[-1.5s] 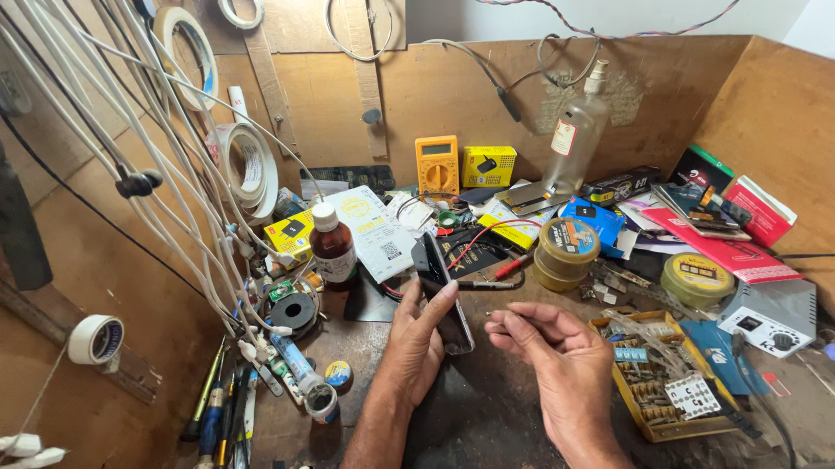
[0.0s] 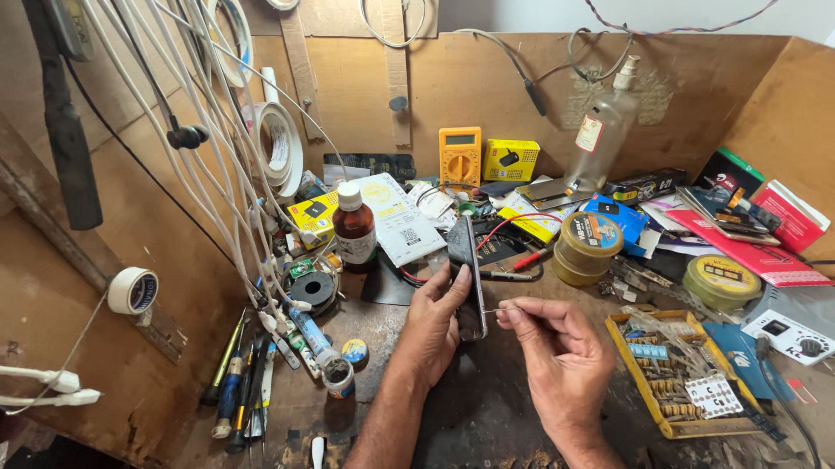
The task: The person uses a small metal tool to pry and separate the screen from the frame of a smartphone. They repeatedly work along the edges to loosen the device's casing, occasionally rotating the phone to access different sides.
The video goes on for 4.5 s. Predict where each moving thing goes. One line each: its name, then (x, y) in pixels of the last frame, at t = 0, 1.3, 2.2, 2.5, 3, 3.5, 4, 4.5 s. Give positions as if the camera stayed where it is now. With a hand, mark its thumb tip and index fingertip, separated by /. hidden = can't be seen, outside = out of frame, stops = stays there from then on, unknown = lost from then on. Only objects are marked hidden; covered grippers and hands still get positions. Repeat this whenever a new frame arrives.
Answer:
small metal pry tool: (493, 310) (494, 292) stops
right hand: (515, 315)/(520, 303) (513, 297)/(518, 290) (514, 298)/(510, 293) (513, 298)/(510, 293) (519, 300)/(515, 293) (517, 295)/(514, 290) stops

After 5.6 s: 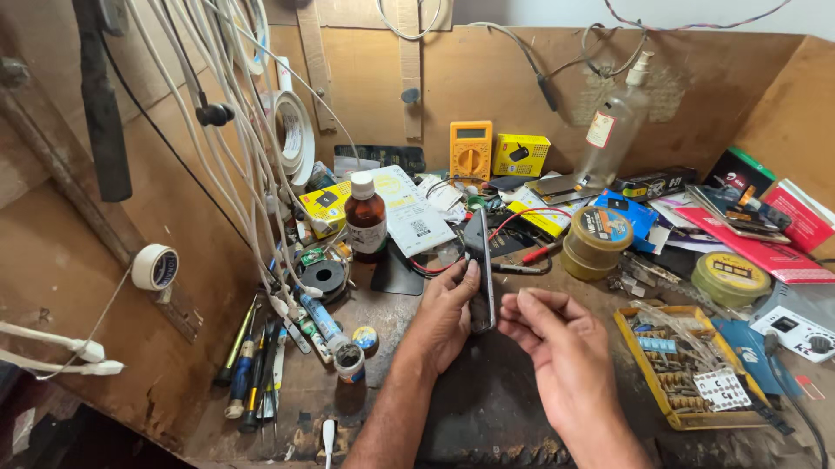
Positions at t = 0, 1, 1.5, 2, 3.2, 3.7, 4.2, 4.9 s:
small metal pry tool: (504, 290) (490, 300) (491, 302) (499, 301) (497, 301) (496, 305) (505, 285) (492, 294)
right hand: (530, 300)/(526, 295) (514, 312)/(519, 302) (514, 314)/(519, 305) (520, 314)/(525, 305) (520, 314)/(526, 304) (521, 314)/(524, 307) (523, 292)/(526, 288) (512, 302)/(519, 297)

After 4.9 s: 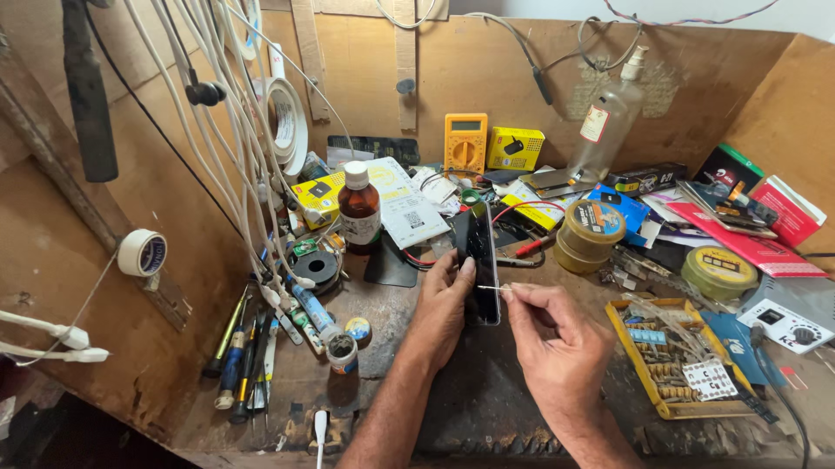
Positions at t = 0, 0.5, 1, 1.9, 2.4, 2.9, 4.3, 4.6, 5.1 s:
black smartphone: (480, 263) (479, 264) (482, 264) (497, 255) (503, 273) (515, 275) (510, 275) stops
small metal pry tool: (491, 288) (504, 279) (507, 272) (508, 308) stops
left hand: (472, 261)/(478, 249) (468, 261)/(474, 251) (471, 259)/(478, 249) (483, 285)/(454, 221) (487, 279)/(469, 241) (492, 281)/(480, 268) (492, 275)/(473, 264) (489, 270)/(469, 262) (486, 269)/(470, 258)
right hand: (511, 296)/(518, 291) (526, 291)/(529, 288) (528, 282)/(528, 278) (529, 304)/(538, 285) (530, 301)/(556, 275) (554, 288)/(568, 265) (551, 287)/(566, 268) (557, 282)/(558, 270) (549, 287)/(546, 282)

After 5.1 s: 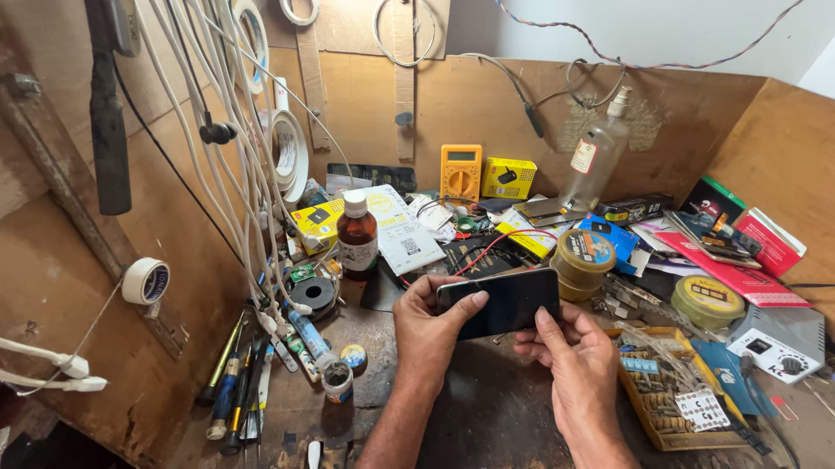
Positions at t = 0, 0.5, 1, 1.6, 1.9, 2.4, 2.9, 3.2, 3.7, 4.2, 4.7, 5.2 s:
black smartphone: (500, 304) (490, 299) (486, 304) (485, 320) (485, 321) (485, 324) (484, 330) (485, 330) (486, 328) (485, 330) (488, 313) (521, 317)
left hand: (481, 296)/(466, 285) (453, 282)/(446, 256) (444, 276)/(446, 250) (451, 274)/(452, 262) (454, 274)/(454, 262) (454, 278)/(453, 266) (452, 279)/(456, 265) (453, 281)/(457, 267) (454, 280)/(456, 267) (453, 281)/(455, 269) (432, 272)/(443, 259) (495, 309)/(490, 303)
right hand: (543, 314)/(541, 309) (529, 326)/(533, 323) (504, 340)/(513, 330) (490, 282)/(496, 278) (477, 284)/(482, 277) (474, 284)/(485, 282) (478, 275)/(479, 285) (480, 279)/(480, 285) (469, 285)/(482, 288) (466, 280)/(481, 293) (506, 306)/(505, 310) (545, 276)/(536, 282)

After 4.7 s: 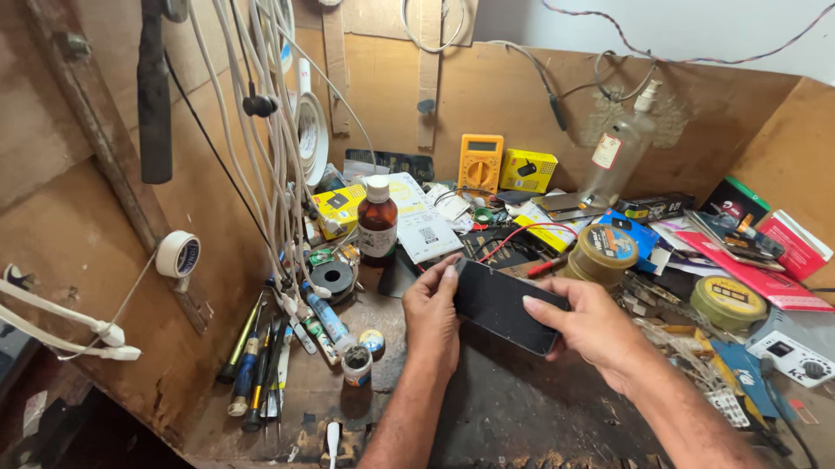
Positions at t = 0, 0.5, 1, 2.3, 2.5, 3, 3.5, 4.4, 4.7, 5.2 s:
black smartphone: (508, 307) (541, 313) (490, 277) (481, 287) stops
small metal pry tool: hidden hidden hidden (529, 285) (519, 292) (502, 301) (499, 304) (509, 304) (510, 306) (533, 306)
left hand: (453, 264)/(464, 252) (517, 304)/(510, 297) (487, 283)/(491, 257) (488, 267)/(490, 260) (488, 268)/(488, 260) (486, 265)/(484, 261) (487, 263)/(486, 261) (502, 265)/(490, 268) (506, 265)/(494, 270) (511, 273)/(481, 271)
right hand: (527, 301)/(524, 305) (566, 273)/(556, 280) (536, 330)/(543, 319) (549, 295)/(544, 287) (537, 297)/(535, 279) (531, 308)/(528, 297) (524, 311)/(523, 301) (531, 313)/(535, 307) (533, 309)/(537, 305) (548, 305)/(551, 302)

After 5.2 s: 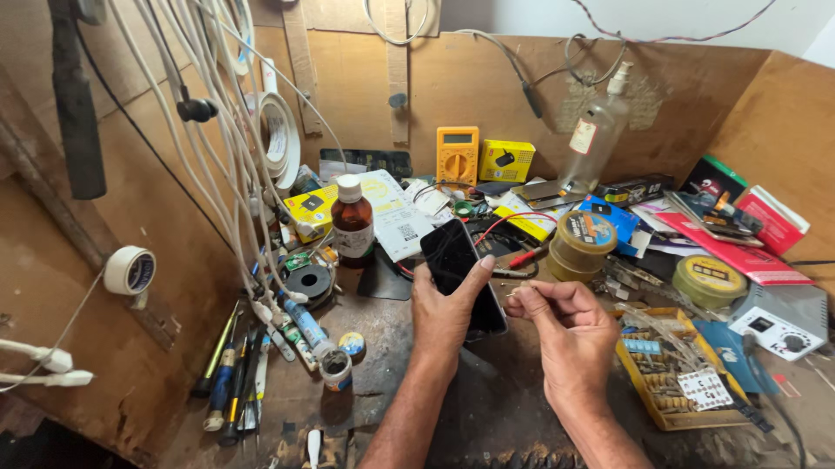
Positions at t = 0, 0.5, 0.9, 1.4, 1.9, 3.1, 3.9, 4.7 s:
black smartphone: (463, 279) (461, 276) (463, 277) (462, 278) (461, 275) (455, 225) (458, 234) (452, 245)
small metal pry tool: (511, 294) (502, 291) (500, 292) (499, 294) (499, 294) (493, 233) (491, 249) (489, 261)
left hand: (487, 262)/(459, 262) (480, 258)/(466, 260) (481, 258)/(469, 263) (481, 259)/(467, 261) (481, 257)/(465, 262) (479, 211)/(450, 214) (485, 222)/(453, 223) (478, 231)/(442, 235)
right hand: (527, 292)/(529, 289) (520, 299)/(522, 294) (516, 301)/(520, 294) (516, 301)/(520, 294) (517, 299)/(520, 294) (498, 241)/(502, 239) (501, 253)/(504, 252) (499, 262)/(502, 261)

